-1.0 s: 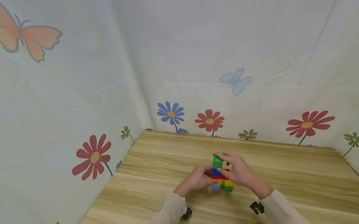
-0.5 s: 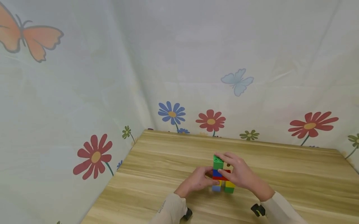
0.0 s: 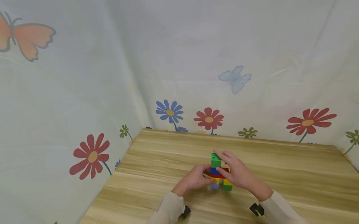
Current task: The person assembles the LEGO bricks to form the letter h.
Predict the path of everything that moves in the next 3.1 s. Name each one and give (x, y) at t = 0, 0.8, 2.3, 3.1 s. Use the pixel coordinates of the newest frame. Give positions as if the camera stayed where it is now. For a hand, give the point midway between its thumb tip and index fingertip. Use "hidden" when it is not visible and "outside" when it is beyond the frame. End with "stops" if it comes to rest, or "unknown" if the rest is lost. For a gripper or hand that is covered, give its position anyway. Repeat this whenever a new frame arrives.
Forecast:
multicolored LEGO brick letter h: (219, 175) (221, 171) (221, 164) (223, 168)
left hand: (213, 175) (212, 171) (212, 166) (216, 171)
right hand: (211, 159) (224, 170) stops

